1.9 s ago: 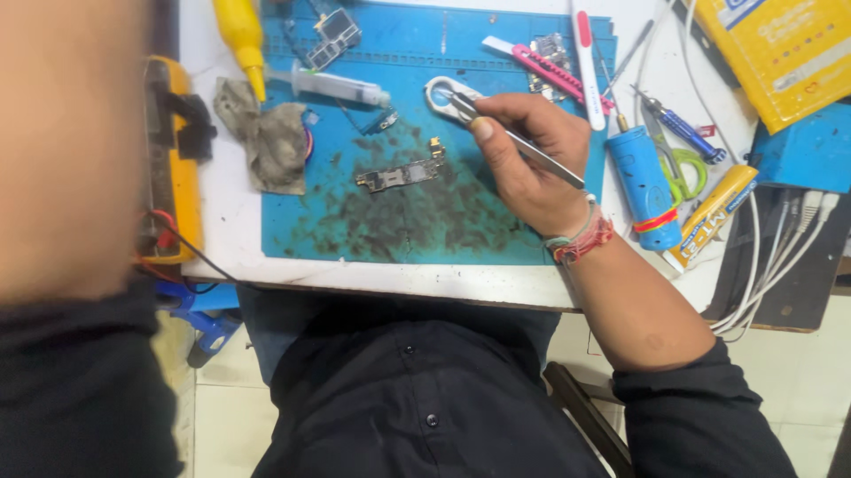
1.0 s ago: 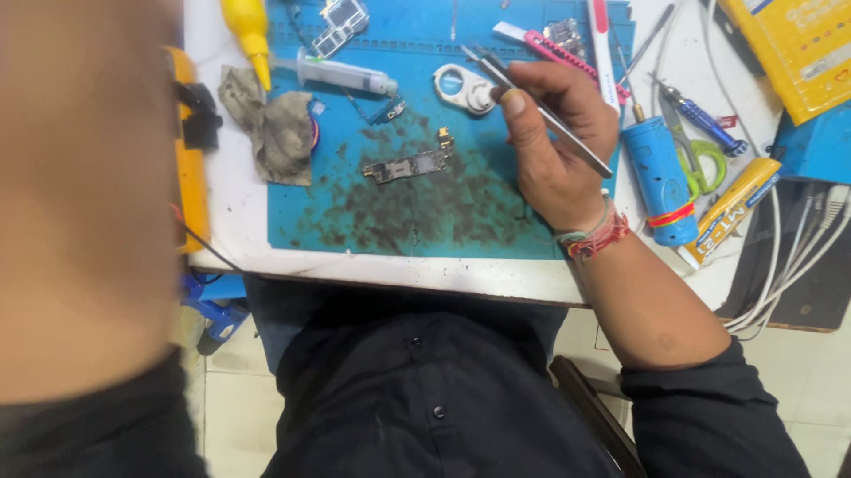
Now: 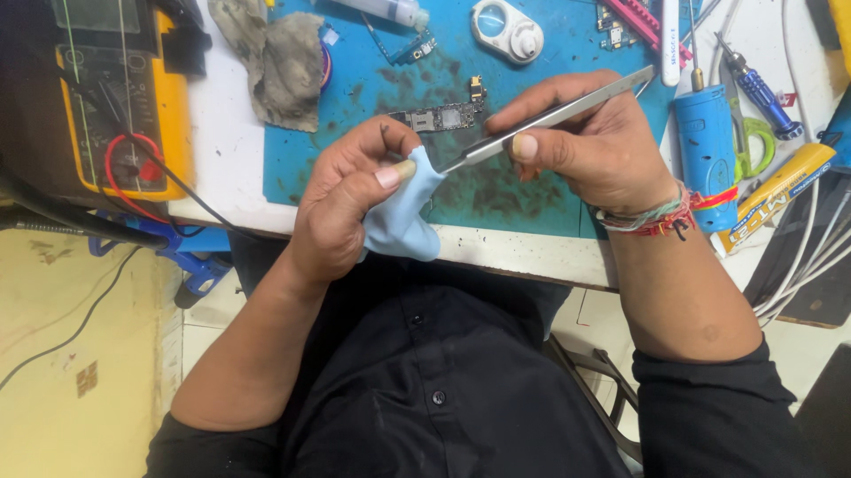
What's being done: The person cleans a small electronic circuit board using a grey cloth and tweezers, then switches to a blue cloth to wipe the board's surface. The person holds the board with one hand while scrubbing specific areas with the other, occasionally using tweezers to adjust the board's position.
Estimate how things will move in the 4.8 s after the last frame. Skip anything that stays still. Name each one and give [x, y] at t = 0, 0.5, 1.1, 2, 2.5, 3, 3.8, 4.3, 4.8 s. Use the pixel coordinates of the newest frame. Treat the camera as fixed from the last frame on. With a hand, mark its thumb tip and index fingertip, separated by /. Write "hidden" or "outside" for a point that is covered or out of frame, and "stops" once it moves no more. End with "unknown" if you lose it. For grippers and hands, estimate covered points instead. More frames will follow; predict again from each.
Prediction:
metal tweezers: [552, 117] [551, 120] [559, 119] [548, 122] [461, 164] hidden hidden [555, 110] [556, 127]
light blue cloth: [403, 212] [405, 204] [439, 198] [441, 199] [423, 196] [461, 179] [509, 153] [612, 128] [607, 143]
left hand: [388, 176]/[419, 160] [394, 171]/[421, 156] [443, 168]/[440, 150] [441, 176]/[425, 178] [422, 176]/[407, 175] [485, 187]/[480, 154] [498, 201]/[497, 145] unknown
right hand: [522, 145]/[504, 123] [525, 143]/[507, 124] [510, 145]/[503, 131] [514, 117]/[520, 108] [467, 165]/[467, 143] [458, 194]/[464, 180] [516, 126]/[486, 106] [526, 93]/[527, 85] [522, 112]/[522, 99]

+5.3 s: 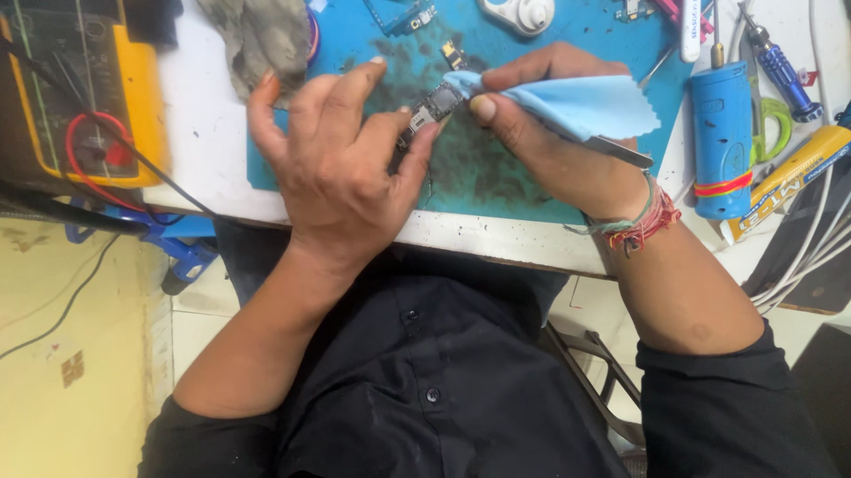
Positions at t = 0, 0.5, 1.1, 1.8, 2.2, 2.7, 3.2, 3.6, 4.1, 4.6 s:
metal tweezers: [605, 146] [615, 171] [601, 178] [598, 176] [582, 172] [597, 173] [580, 169] [594, 172] [587, 176] [596, 178]
light blue cloth: [581, 106] [562, 135] [542, 145] [537, 147] [527, 149] [538, 139] [528, 146] [542, 142] stops
right hand: [481, 102]/[500, 86] [471, 123]/[486, 116] [460, 120]/[475, 110] [457, 120]/[472, 106] [456, 124]/[464, 106] [462, 116]/[466, 94] [458, 121]/[465, 108] [466, 117]/[471, 106] [466, 120]/[474, 107] [466, 110]/[476, 103]

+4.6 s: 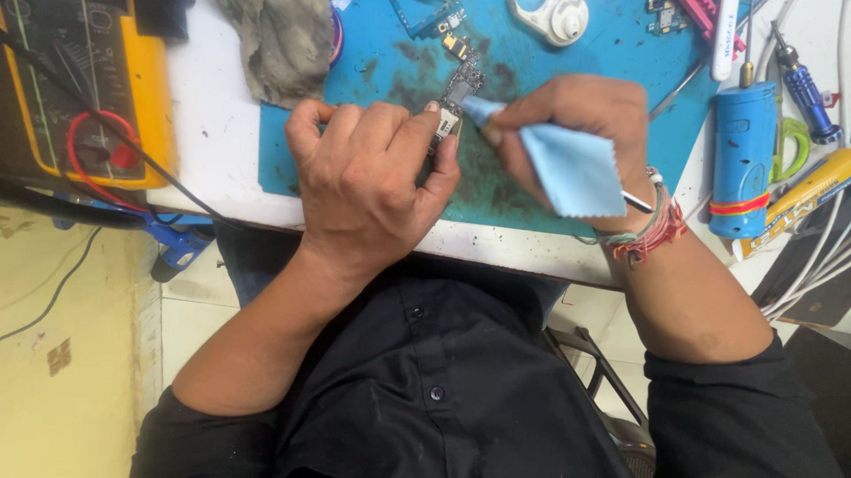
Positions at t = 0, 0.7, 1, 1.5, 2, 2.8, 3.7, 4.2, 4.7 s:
small circuit board: [452, 108] [472, 136] [467, 136] [458, 115] [453, 110] stops
metal tweezers: [632, 200] [702, 190] [708, 191] [639, 210] [623, 201] [622, 201] [624, 201] [625, 202] [615, 197]
light blue cloth: [573, 165] [650, 129] [658, 131] [576, 170] [562, 168] [558, 171] [560, 168] [565, 170] [555, 168]
left hand: [441, 141]/[429, 118] [432, 164]/[472, 103] [443, 155]/[442, 103] [439, 151]/[421, 108] [432, 151]/[425, 113] stops
right hand: [497, 119]/[508, 113] [568, 73]/[581, 74] [566, 78]/[581, 77] [498, 134]/[506, 125] [488, 137]/[492, 127] [490, 140]/[491, 126] [491, 139]/[494, 128] [492, 137]/[493, 122] [491, 137]/[492, 121]

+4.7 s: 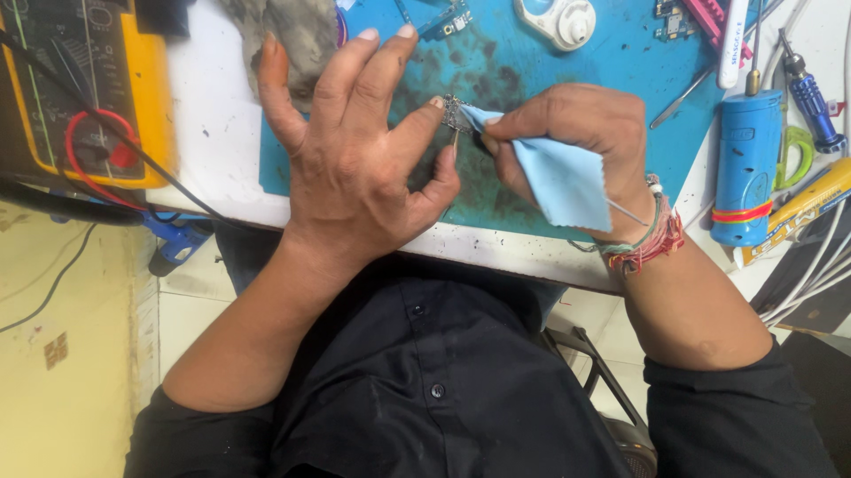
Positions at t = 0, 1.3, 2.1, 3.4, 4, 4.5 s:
small circuit board: [459, 116] [461, 113] [459, 113] [464, 115] [467, 105] [466, 98]
metal tweezers: [621, 208] [618, 203] [622, 206] [631, 205] [650, 206] [630, 212]
light blue cloth: [561, 178] [557, 178] [561, 174] [570, 169] [590, 160] [570, 174]
left hand: [435, 154]/[430, 117] [434, 155]/[429, 119] [434, 153]/[429, 116] [434, 153]/[427, 117] [445, 157]/[419, 116] [455, 172]/[427, 147]
right hand: [498, 145]/[499, 129] [492, 153]/[494, 136] [497, 143]/[497, 128] [498, 139]/[508, 129] [516, 114]/[532, 111] [497, 136]/[509, 127]

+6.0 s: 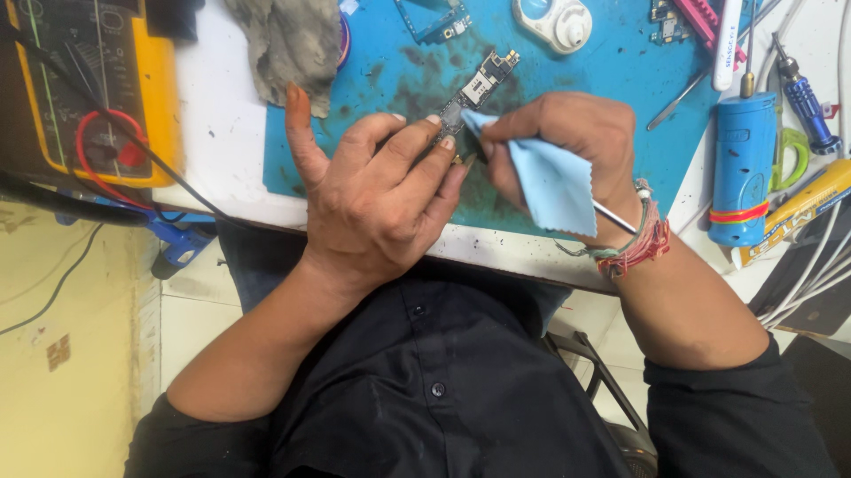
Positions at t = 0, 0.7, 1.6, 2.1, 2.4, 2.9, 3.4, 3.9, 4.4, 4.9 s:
metal tweezers: [608, 214] [602, 213] [590, 207] [598, 203] [585, 216] [599, 208] [589, 203] [596, 210] [598, 208] [587, 204]
light blue cloth: [551, 182] [543, 181] [533, 182] [541, 173] [530, 187] [542, 183] [534, 180] [539, 183] [539, 183] [530, 181]
right hand: [489, 148]/[493, 133] [486, 144]/[494, 133] [480, 155]/[477, 132] [477, 150]/[477, 127] [477, 153]/[475, 131] [480, 156]/[480, 136] [477, 145]/[478, 132] [476, 153]/[475, 132] [480, 155]/[476, 136] [472, 155]/[470, 133]

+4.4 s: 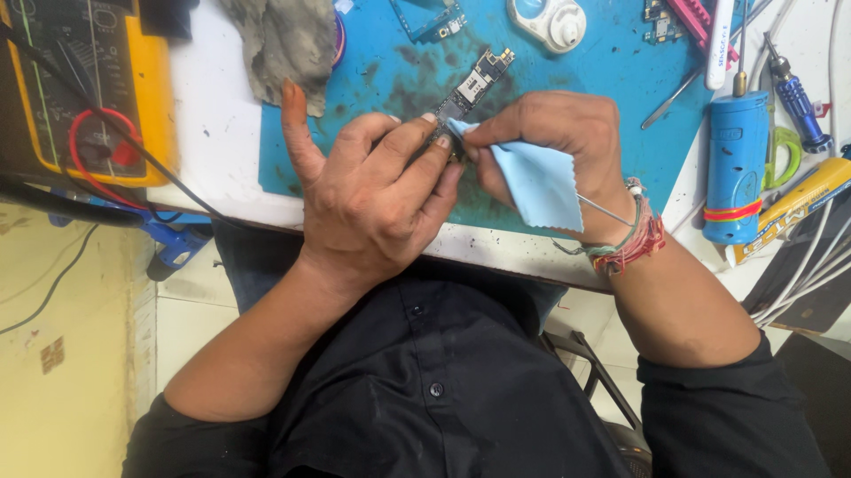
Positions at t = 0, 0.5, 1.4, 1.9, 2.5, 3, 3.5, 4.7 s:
right hand: [478, 154]/[474, 135] [471, 154]/[468, 132] [472, 154]/[466, 124] [475, 147]/[475, 127] [482, 148]/[478, 130] [480, 141]/[484, 128] [480, 134]/[482, 118] [483, 131]/[489, 121]

